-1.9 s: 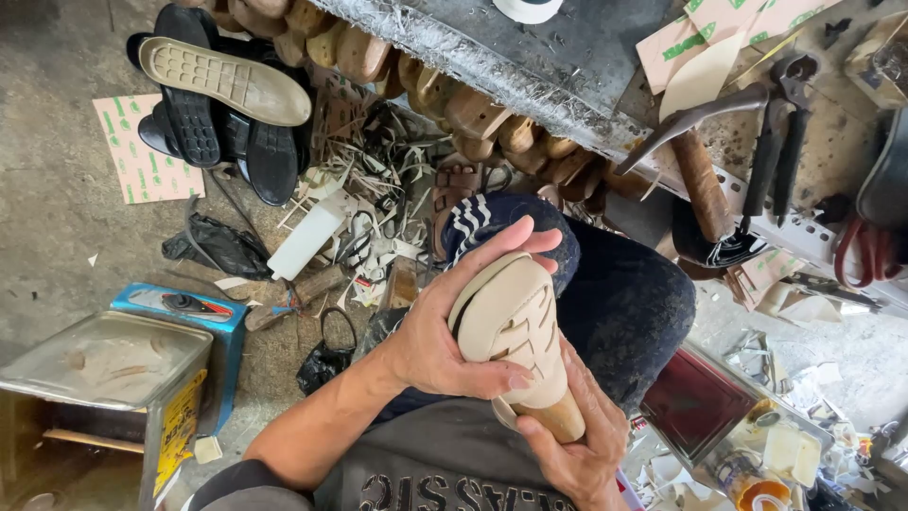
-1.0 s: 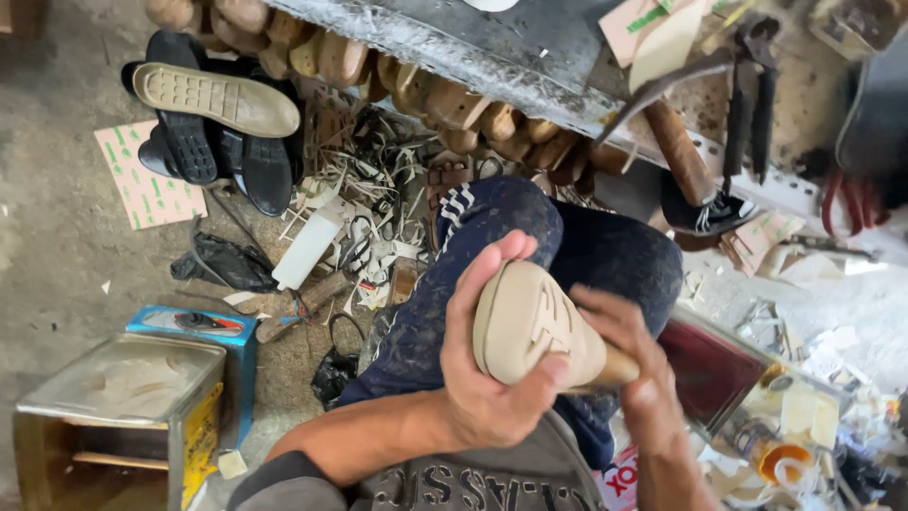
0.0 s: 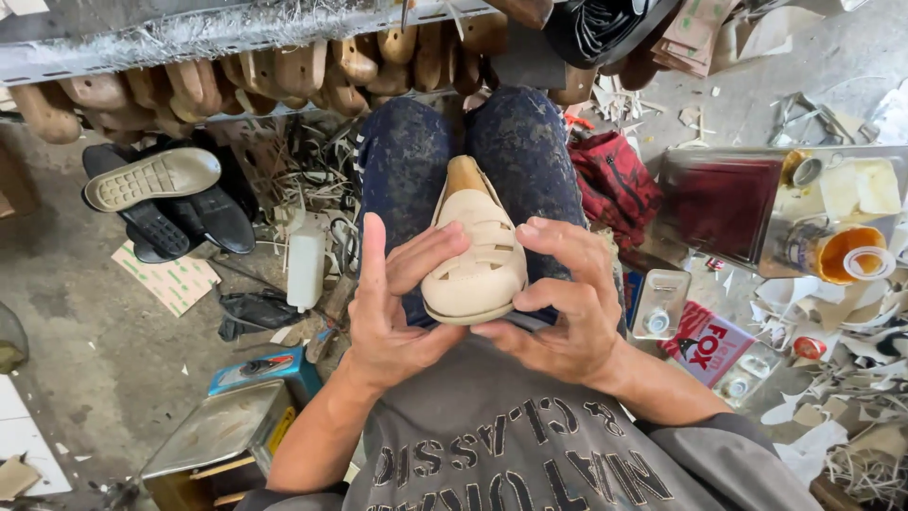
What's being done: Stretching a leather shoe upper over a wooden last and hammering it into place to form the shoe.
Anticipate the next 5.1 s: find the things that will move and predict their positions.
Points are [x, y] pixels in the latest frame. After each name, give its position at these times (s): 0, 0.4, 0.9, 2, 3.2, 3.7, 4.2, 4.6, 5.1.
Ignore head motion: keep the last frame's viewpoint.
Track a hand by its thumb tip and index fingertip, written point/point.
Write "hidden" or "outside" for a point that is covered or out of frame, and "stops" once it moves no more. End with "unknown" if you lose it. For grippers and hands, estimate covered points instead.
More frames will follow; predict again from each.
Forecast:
cream leather shoe on wooden last: [474, 244] [468, 242] [463, 245] [463, 254] [467, 256] [473, 256] [471, 257] [463, 210] [464, 201]
beige rubber sole: [471, 318] [468, 319] [460, 322] [467, 334] [473, 342] [490, 333] [479, 345] [490, 255] [494, 288]
left hand: [472, 306]/[369, 223] [464, 303]/[449, 250] [454, 303]/[445, 258] [466, 337]/[464, 268] [469, 352]/[467, 283] [495, 349]/[488, 277] [482, 353]/[476, 289] [390, 328]/[342, 279] [464, 291]/[437, 242]
right hand: [482, 328]/[528, 297] [484, 323]/[518, 309] [476, 333]/[507, 300] [487, 345]/[519, 322] [500, 363]/[535, 266] [525, 355]/[573, 237] [511, 367]/[544, 226] [710, 176]/[587, 117] [497, 310]/[516, 271]

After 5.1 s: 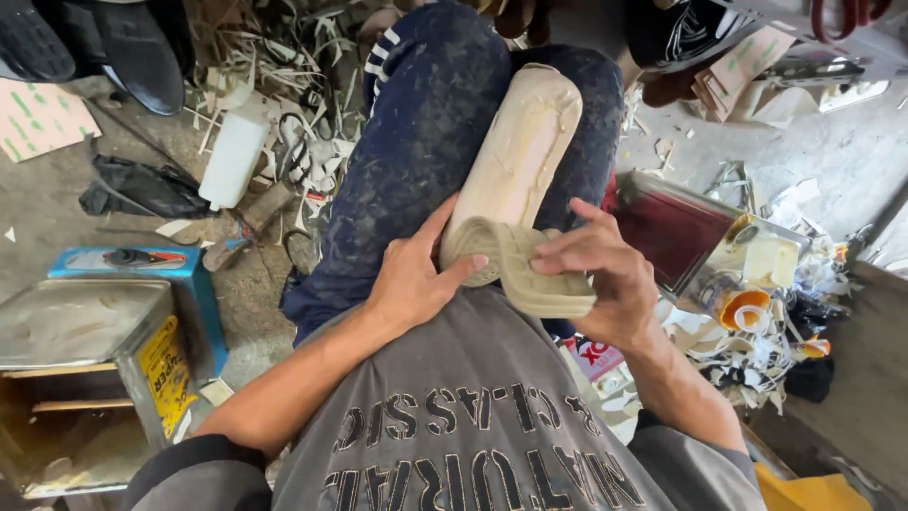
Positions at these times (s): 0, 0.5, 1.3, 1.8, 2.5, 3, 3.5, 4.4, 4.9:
cream leather shoe on wooden last: [518, 163] [521, 154] [522, 95] [548, 110] [578, 104] [601, 71] [603, 62] [590, 281] [486, 237]
beige rubber sole: [518, 267] [536, 210] [530, 144] [553, 165] [585, 163] [622, 115] [617, 97] [599, 328] [486, 292]
left hand: [477, 258]/[454, 193] [488, 249]/[465, 186] [507, 162]/[480, 122] [565, 181]/[539, 143] [601, 158]/[582, 131] [642, 86]/[615, 74] [639, 88]/[610, 56] [586, 343]/[600, 219] [459, 300]/[482, 235]
right hand: [522, 292]/[565, 262] [545, 218]/[573, 195] [523, 190]/[587, 58] [563, 208]/[635, 91] [594, 194]/[615, 152] [615, 154]/[643, 119] [613, 140]/[633, 98] [589, 354]/[661, 218] [498, 264]/[527, 209]

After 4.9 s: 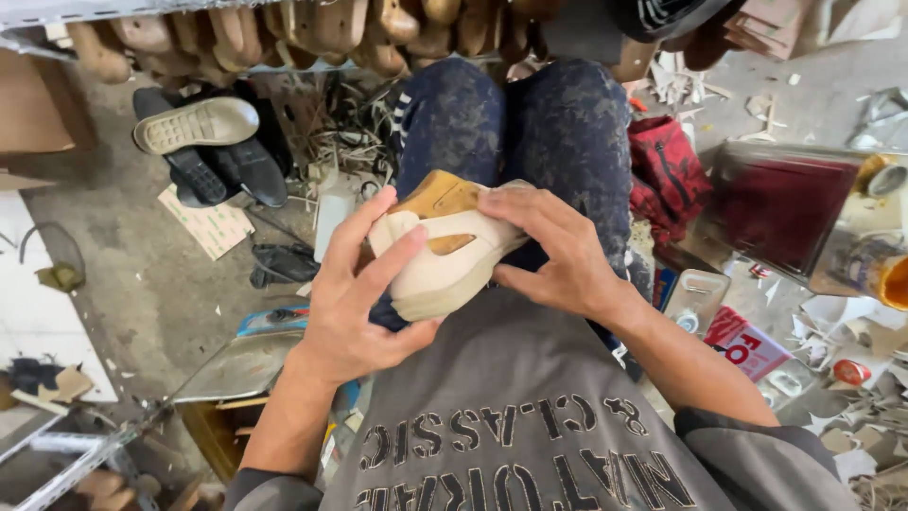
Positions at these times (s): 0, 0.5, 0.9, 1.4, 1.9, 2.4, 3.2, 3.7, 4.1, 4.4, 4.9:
cream leather shoe on wooden last: [447, 238] [451, 238] [463, 241] [460, 253] [461, 241] [448, 236] [432, 210] [437, 210] [429, 207] [477, 175] [479, 170]
beige rubber sole: [457, 288] [440, 312] [455, 325] [450, 328] [449, 318] [451, 286] [437, 268] [432, 263] [428, 250] [482, 217] [476, 207]
left hand: [435, 299]/[419, 235] [457, 332]/[425, 262] [474, 342]/[441, 275] [466, 341]/[442, 281] [462, 335]/[441, 278] [440, 313]/[419, 264] [431, 291]/[398, 249] [429, 287]/[398, 246] [399, 291]/[372, 243] [472, 248]/[452, 191] [485, 209]/[465, 154]
right hand: [481, 262]/[485, 206] [456, 312]/[465, 282] [467, 304]/[488, 301] [474, 308]/[490, 305] [462, 306]/[477, 295] [441, 295]/[451, 169] [456, 257]/[468, 237] [452, 243]/[477, 236] [442, 252]/[457, 140] [511, 204]/[529, 149] [492, 206]/[529, 191]

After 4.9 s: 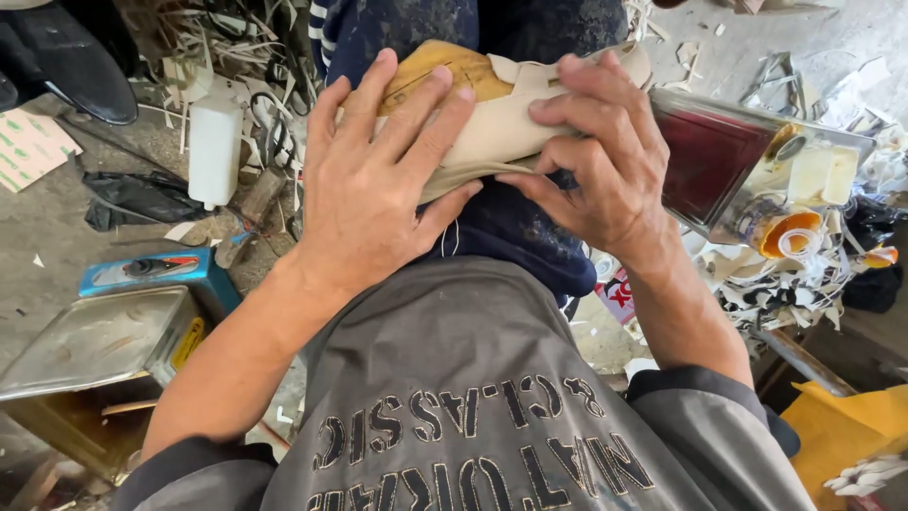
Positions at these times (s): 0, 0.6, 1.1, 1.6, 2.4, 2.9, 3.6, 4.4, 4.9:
cream leather shoe on wooden last: [482, 121] [491, 115] [469, 118] [469, 118] [468, 124] [487, 140] [452, 144] [473, 143] [503, 128]
beige rubber sole: [475, 172] [485, 170] [447, 189] [446, 183] [447, 185] [480, 196] [423, 211] [473, 197] [499, 177]
left hand: [480, 173]/[465, 97] [455, 187]/[446, 100] [461, 176]/[448, 101] [464, 195]/[446, 104] [470, 190]/[449, 105] [452, 234]/[422, 121] [444, 230]/[411, 134] [457, 231]/[408, 109] [509, 187]/[511, 103]
right hand: [501, 174]/[548, 157] [538, 161]/[750, 118] [463, 188]/[494, 170] [459, 178]/[489, 165] [447, 173]/[488, 165] [606, 89]/[671, 15] [441, 209]/[454, 184] [549, 189]/[622, 75] [518, 187]/[540, 158]

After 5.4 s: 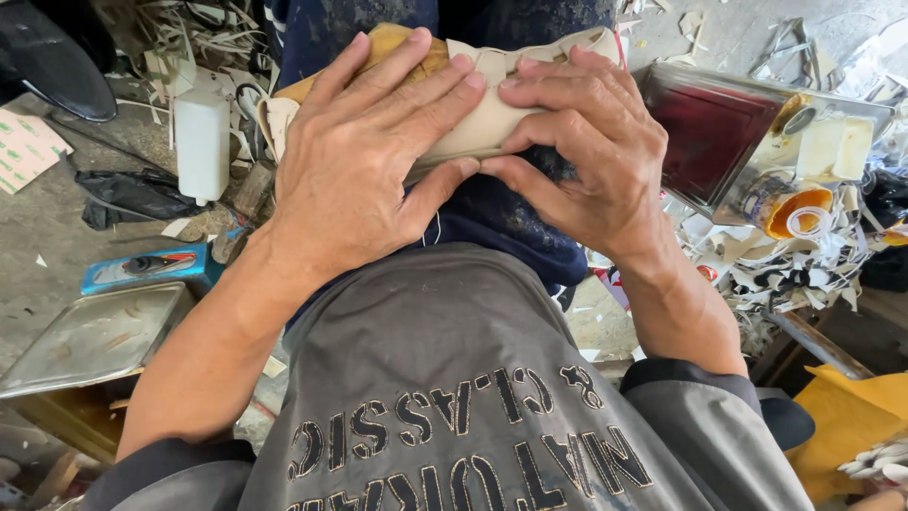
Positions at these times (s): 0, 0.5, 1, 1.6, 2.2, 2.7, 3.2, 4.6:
cream leather shoe on wooden last: [454, 102] [451, 106] [462, 100] [493, 83] [460, 138] [447, 167] [463, 160] [530, 180]
beige rubber sole: [461, 156] [479, 158] [499, 160] [526, 148] [493, 233] [457, 282] [458, 298] [548, 297]
left hand: [476, 155]/[479, 78] [472, 173]/[469, 79] [515, 163]/[492, 80] [520, 154]/[495, 85] [446, 260]/[390, 181] [428, 279]/[386, 235] [442, 262]/[407, 225] [502, 304]/[513, 238]
right hand: [480, 153]/[510, 139] [505, 162]/outside [566, 129]/[636, 22] [572, 135]/[626, 27] [466, 210]/[506, 100] [444, 319]/[482, 261] [482, 312]/[502, 270] [554, 329]/[658, 179]

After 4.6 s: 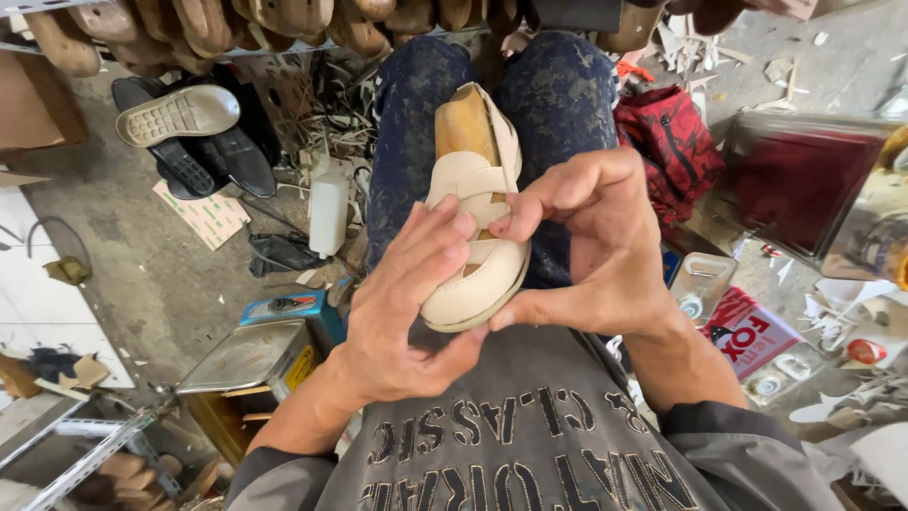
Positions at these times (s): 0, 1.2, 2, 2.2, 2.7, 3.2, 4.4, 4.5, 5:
cream leather shoe on wooden last: [475, 210] [505, 210] [416, 196] [419, 193] [420, 193] [429, 193] [421, 183] stops
beige rubber sole: [497, 304] [524, 324] [429, 255] [417, 271] [414, 282] [415, 286] [416, 253] [427, 239] [423, 238]
left hand: [476, 316]/[461, 254] [537, 335]/[545, 260] [392, 299]/[360, 251] [402, 302]/[367, 252] [413, 307]/[375, 249] [413, 302]/[377, 252] [397, 280]/[362, 244] [390, 277]/[360, 229] [390, 276]/[355, 230]
right hand: [502, 332]/[570, 203] [563, 336]/[621, 206] [430, 275]/[449, 213] [412, 294]/[426, 250] [411, 289]/[439, 255] [412, 288]/[446, 273] [398, 273]/[390, 197] [416, 260]/[420, 179] [405, 272]/[421, 227]

